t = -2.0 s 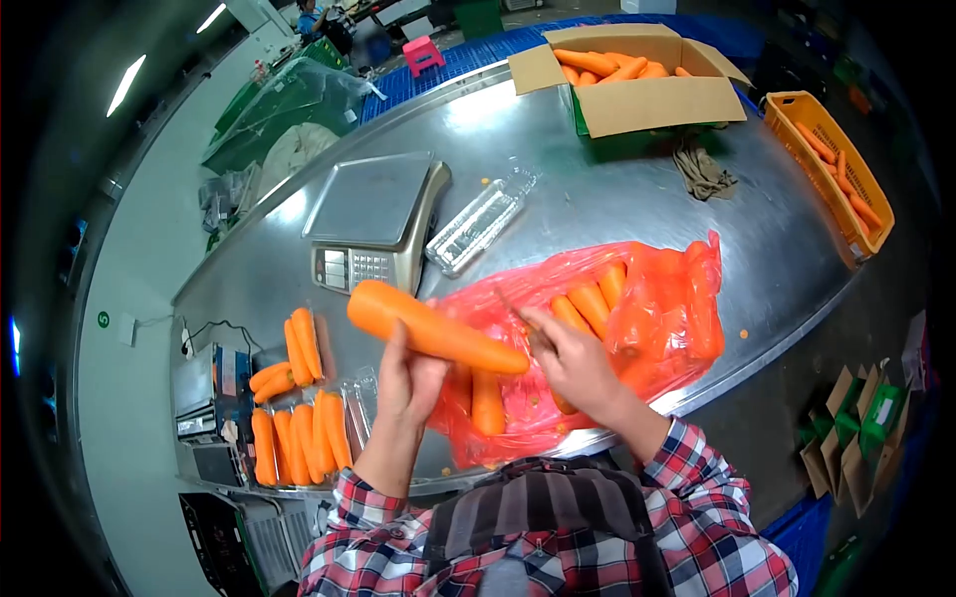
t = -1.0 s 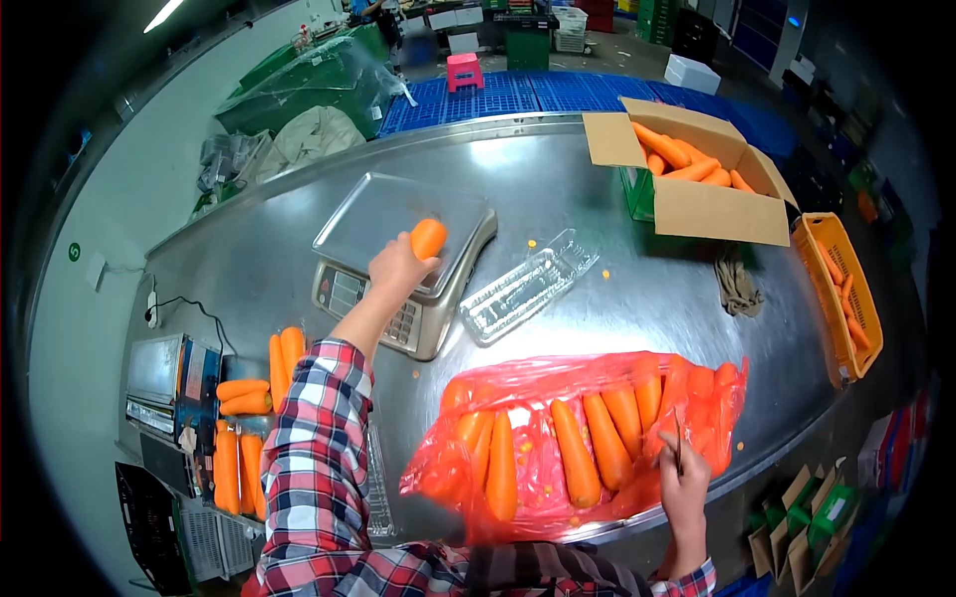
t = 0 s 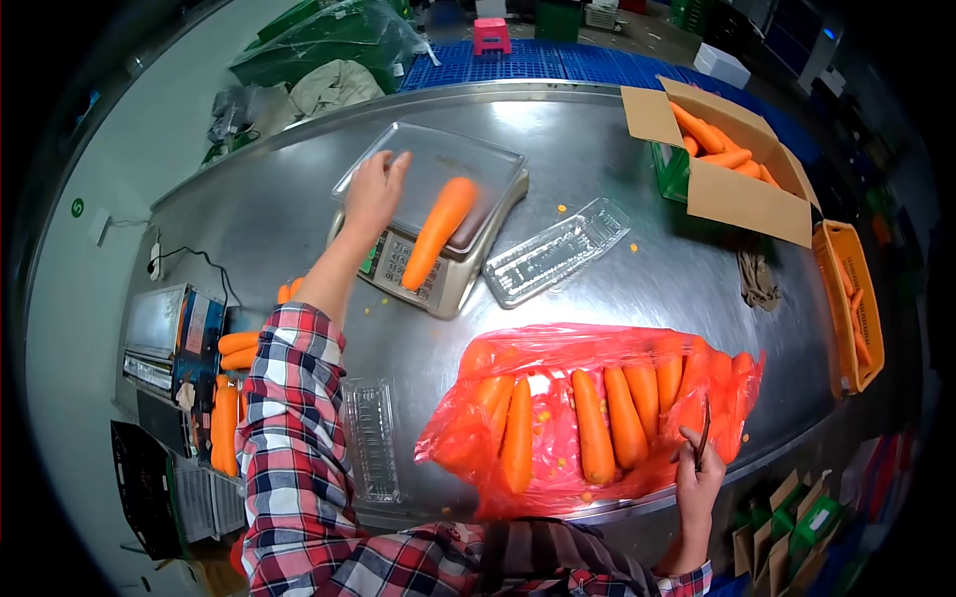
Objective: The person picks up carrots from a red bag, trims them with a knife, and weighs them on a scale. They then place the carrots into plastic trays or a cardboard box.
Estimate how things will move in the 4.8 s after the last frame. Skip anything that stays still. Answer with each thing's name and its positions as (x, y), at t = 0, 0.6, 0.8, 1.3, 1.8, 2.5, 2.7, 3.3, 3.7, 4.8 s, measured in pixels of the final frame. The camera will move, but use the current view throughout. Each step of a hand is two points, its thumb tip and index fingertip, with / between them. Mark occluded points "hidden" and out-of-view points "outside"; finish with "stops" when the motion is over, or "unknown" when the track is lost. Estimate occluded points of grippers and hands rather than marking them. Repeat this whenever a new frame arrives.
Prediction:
small knife: (704, 436) (704, 454) (754, 451) (798, 436) (656, 462) (704, 472) (656, 475) (669, 450) (617, 455) (710, 421)
large carrot: (439, 231) (565, 264) (708, 243) hidden hidden hidden hidden hidden hidden hidden
large carrot: (593, 427) (593, 427) (593, 427) (593, 427) (593, 427) (606, 450) (608, 466) (566, 432) (558, 434) (443, 217)
left hand: (406, 155)/(391, 157) (546, 285)/(539, 273) (689, 258)/(676, 254) (749, 231)/(738, 228) (583, 401)/(589, 388) (612, 483)/(618, 438) (616, 502)/(617, 450) (556, 423)/(568, 406) (540, 416)/(556, 402) (454, 228)/(422, 194)
right hand: (687, 446)/(684, 432) (696, 455)/(697, 440) (747, 446)/(745, 433) (786, 441)/(782, 433) (684, 467)/(679, 443) (692, 485)/(692, 465) (670, 490)/(677, 461) (666, 465)/(669, 441) (637, 471)/(644, 443) (694, 439)/(689, 425)

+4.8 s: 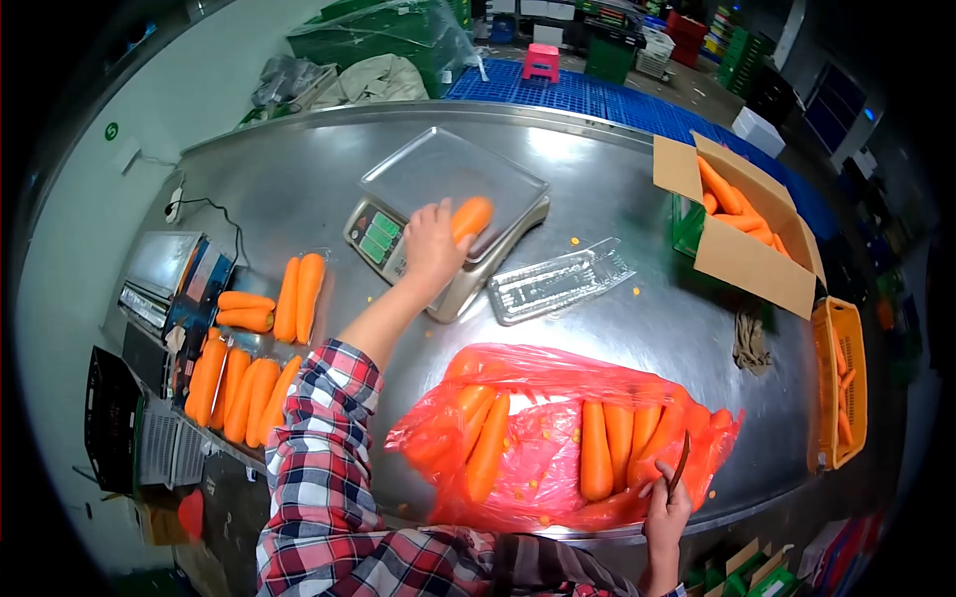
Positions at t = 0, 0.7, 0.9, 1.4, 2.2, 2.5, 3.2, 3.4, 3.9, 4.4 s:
small knife: (678, 467) (660, 482) (629, 481) (694, 498) (645, 498) (610, 498) (595, 491) (583, 483) (715, 466) (681, 486)
large carrot: (462, 225) (335, 352) (343, 419) (347, 436) stops
large carrot: (596, 449) (596, 449) (596, 449) (596, 449) (576, 490) (570, 514) (550, 463) (554, 462) (513, 338) (487, 214)
left hand: (469, 238)/(446, 199) (350, 372)/(339, 355) (348, 438)/(335, 424) (602, 467)/(581, 449) (567, 522)/(590, 472) (562, 544)/(579, 505) (536, 452)/(554, 436) (532, 452)/(557, 439) (519, 321)/(523, 315) (494, 227)/(472, 207)
right hand: (660, 482)/(657, 467) (636, 499)/(631, 484) (614, 498)/(610, 479) (669, 514)/(668, 498) (641, 515)/(645, 491) (619, 523)/(624, 496) (609, 510)/(625, 478) (603, 499)/(625, 464) (698, 479)/(700, 459) (674, 485)/(673, 469)

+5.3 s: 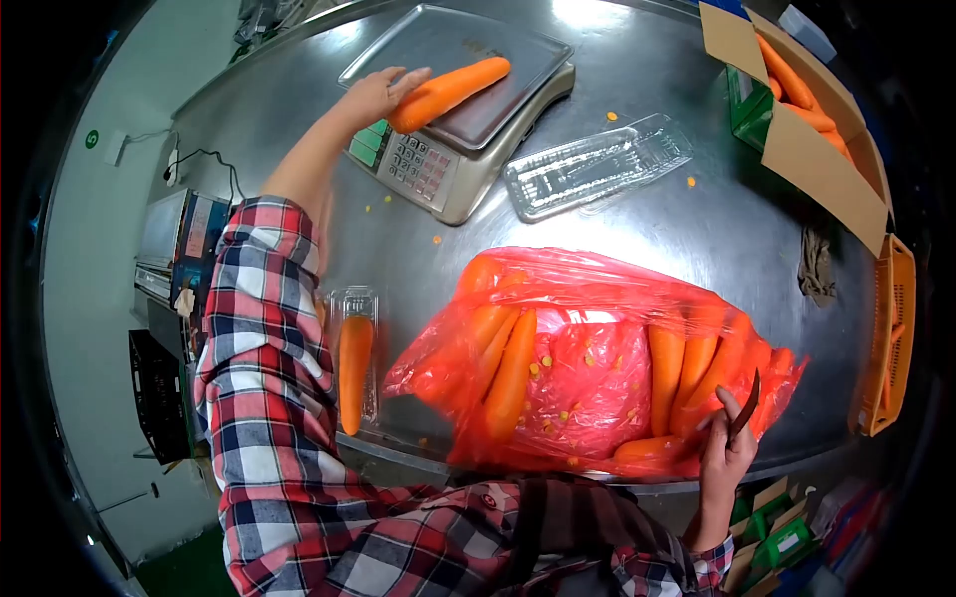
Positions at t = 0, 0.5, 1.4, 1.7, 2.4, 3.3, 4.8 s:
small knife: (744, 410) (743, 433) (672, 469) (669, 472) (671, 463) (650, 458) (719, 466)
large carrot: (354, 372) (354, 372) (357, 377) (382, 383) (415, 353) (357, 330) (245, 339)
large carrot: (447, 93) (362, 140) (333, 358) (357, 357) (386, 343) hidden (234, 332)
clear plastic tray: (354, 358) (354, 358) (353, 366) (379, 369) (405, 332) (367, 325) (246, 332)
left hand: (431, 75)/(408, 65) (341, 182)/(331, 160) (332, 389)/(317, 362) (360, 393)/(342, 363) (431, 406)/(380, 351) (366, 362)/(347, 306) (618, 226)/(594, 171)
right hand: (720, 420)/(721, 391) (714, 443)/(715, 417) (645, 478)/(638, 455) (640, 482)/(634, 460) (645, 471)/(639, 447) (623, 462)/(618, 438) (699, 476)/(697, 458)

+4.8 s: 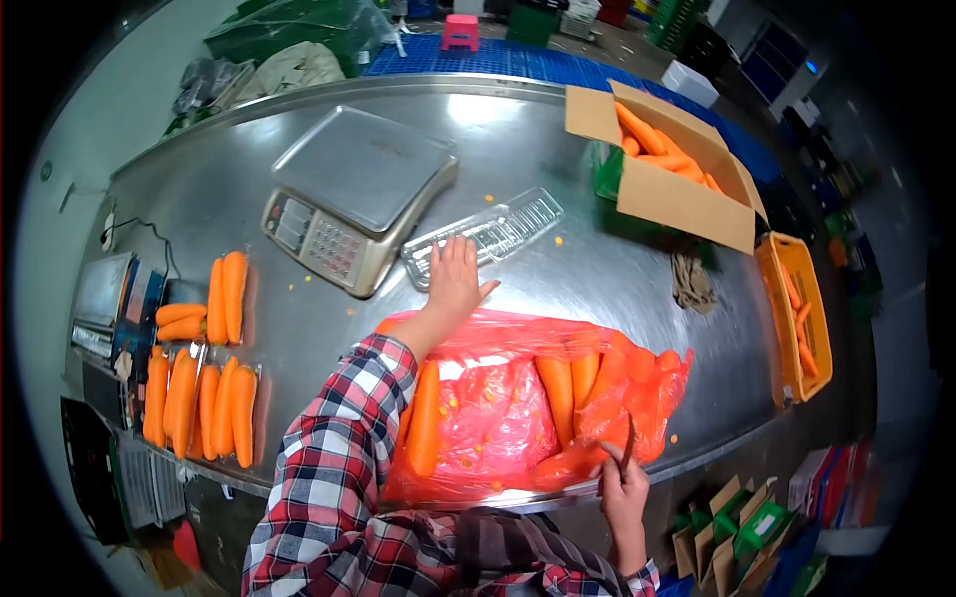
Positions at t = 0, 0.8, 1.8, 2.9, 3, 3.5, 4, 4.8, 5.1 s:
small knife: (627, 448) (623, 464) (610, 451) (603, 423) (608, 415) (580, 429) (552, 442) (496, 446) (547, 441)
large carrot: (424, 421) (424, 421) (424, 421) (469, 441) (471, 469) (516, 474) (497, 481) (470, 450) (483, 486)
clear plastic tray: (502, 230) (552, 230) hidden (294, 422) stops
left hand: (495, 281)/(471, 241) (560, 283)/(561, 275) (427, 343)/(452, 304) (461, 467)/(452, 411) (468, 493)/(468, 431) (512, 508)/(503, 445) (484, 506)/(476, 451) (435, 415)/(467, 392) (434, 438)/(474, 421)
right hand: (611, 460)/(604, 447) (606, 472)/(602, 459) (598, 454)/(607, 430) (583, 449)/(593, 418) (580, 435)/(595, 397) (572, 431)/(564, 425) (554, 458)/(545, 437) (525, 463)/(535, 425) (600, 413)/(611, 376)

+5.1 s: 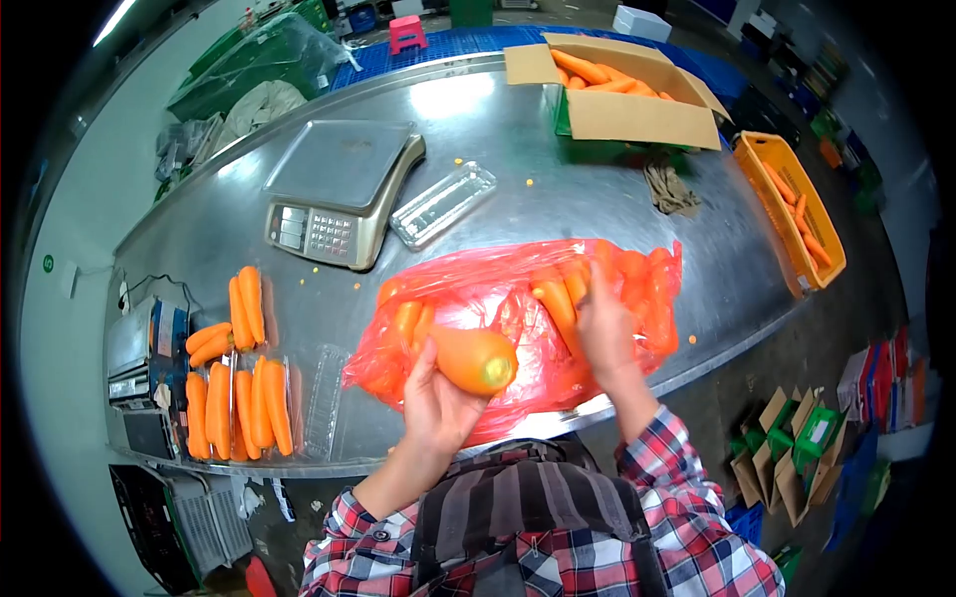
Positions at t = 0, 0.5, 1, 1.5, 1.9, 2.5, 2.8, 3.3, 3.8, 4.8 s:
small knife: (538, 330) (607, 315) (578, 341) (585, 337) (573, 319) (566, 346) (565, 344) (581, 353) (584, 355) (536, 323)
large carrot: (468, 358) (290, 389) (301, 239) (346, 150) (346, 150) (296, 304) (319, 400) stops
large carrot: (418, 336) (418, 336) (418, 336) (418, 336) (418, 336) (418, 336) (418, 336) (420, 320) (434, 379) (403, 369)
left hand: (426, 337)/(464, 322) (279, 385)/(324, 366) (324, 249)/(300, 223) (333, 150)/(317, 153) (326, 129)/(310, 141) (311, 325)/(296, 293) (328, 428)/(309, 400) (432, 338)/(419, 318) (415, 388)/(422, 350) (413, 380)/(403, 340)
right hand: (589, 302)/(586, 262) (590, 335)/(582, 315) (566, 358)/(556, 340) (572, 352)/(562, 337) (561, 334)/(551, 321) (554, 365)/(542, 351) (550, 365)/(537, 352) (566, 374)/(553, 361) (573, 375)/(561, 361) (538, 346)/(526, 328)

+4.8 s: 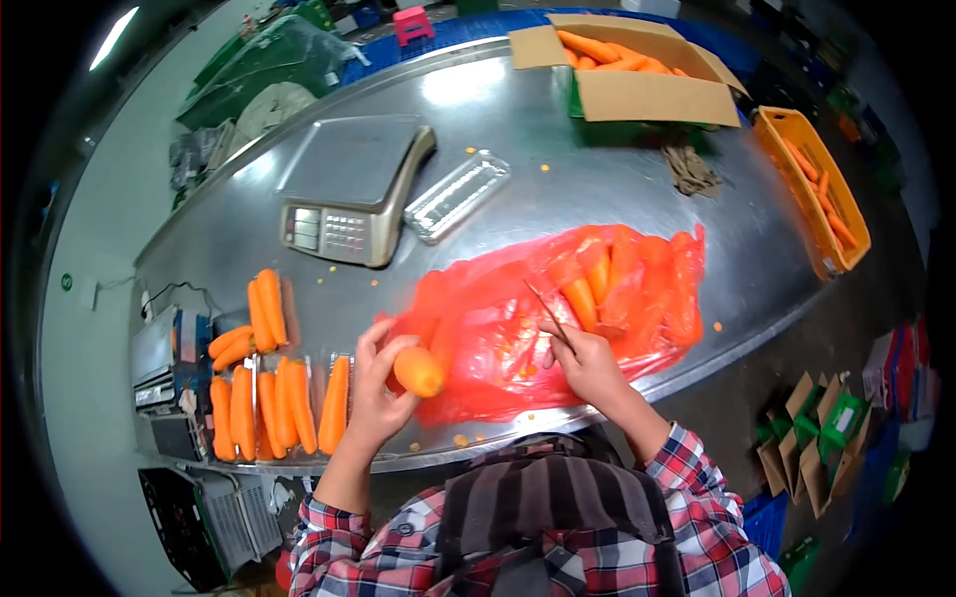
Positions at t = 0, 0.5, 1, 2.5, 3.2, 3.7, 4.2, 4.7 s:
small knife: (553, 318) (497, 320) (458, 335) (552, 326) (585, 349) (570, 319) (581, 317) (549, 327)
large carrot: (417, 370) (297, 341) (434, 339) (276, 370) (354, 180) (349, 185) (352, 183) (287, 369)
left hand: (426, 381)/(414, 342) (247, 358)/(273, 314) (389, 348)/(419, 323) (276, 368)/(269, 360) (349, 188)/(367, 169) (265, 170)/(258, 168) (360, 163)/(319, 158) (294, 361)/(296, 352)
right hand: (554, 341)/(542, 323) (520, 351)/(496, 317) (501, 339)/(485, 293) (541, 355)/(532, 347) (570, 371)/(564, 360) (560, 340)/(551, 329) (568, 336)/(560, 329) (536, 352)/(525, 344)

